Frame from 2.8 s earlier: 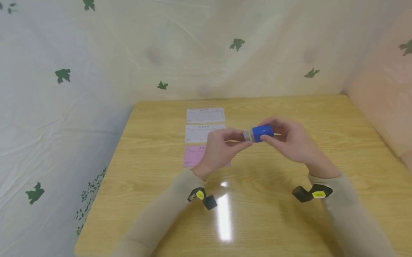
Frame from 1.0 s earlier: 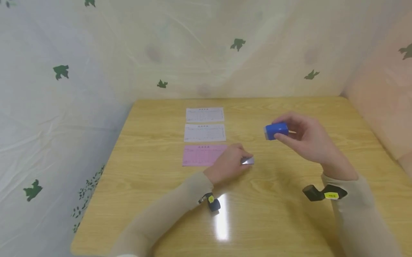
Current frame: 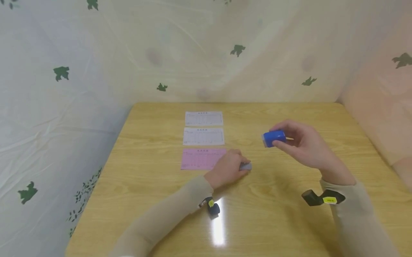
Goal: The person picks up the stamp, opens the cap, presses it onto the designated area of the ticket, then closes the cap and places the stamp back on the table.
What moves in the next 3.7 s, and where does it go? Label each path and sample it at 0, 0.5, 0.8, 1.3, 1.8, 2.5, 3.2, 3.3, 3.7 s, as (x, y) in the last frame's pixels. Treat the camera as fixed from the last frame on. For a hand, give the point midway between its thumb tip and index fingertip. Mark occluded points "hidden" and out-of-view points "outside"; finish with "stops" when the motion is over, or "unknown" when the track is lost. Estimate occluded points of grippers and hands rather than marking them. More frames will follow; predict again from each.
blue stamp: (274, 138) (272, 138) (274, 140) (273, 140) (271, 140) (267, 141) (263, 142) stops
left hand: (250, 167) (249, 169) (249, 169) (249, 170) (247, 172) (228, 150) (198, 132) (196, 129) (193, 121)
right hand: (271, 138) (270, 138) (271, 140) (271, 140) (269, 140) (264, 141) (261, 142) stops

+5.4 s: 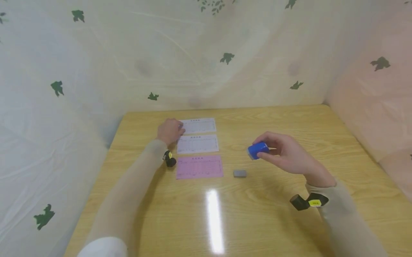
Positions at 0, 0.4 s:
blue stamp: (258, 150) (250, 146)
right hand: (256, 151) (248, 147)

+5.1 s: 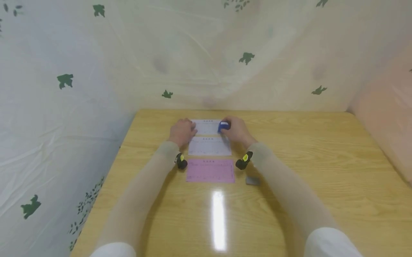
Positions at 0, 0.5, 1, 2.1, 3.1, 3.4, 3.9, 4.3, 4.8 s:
blue stamp: (223, 126) (223, 127) (222, 127) (223, 128) (223, 128) (224, 126) (228, 122) (230, 123) (232, 123)
right hand: (222, 126) (221, 127) (222, 127) (222, 128) (222, 128) (223, 126) (226, 122) (229, 122) (230, 122)

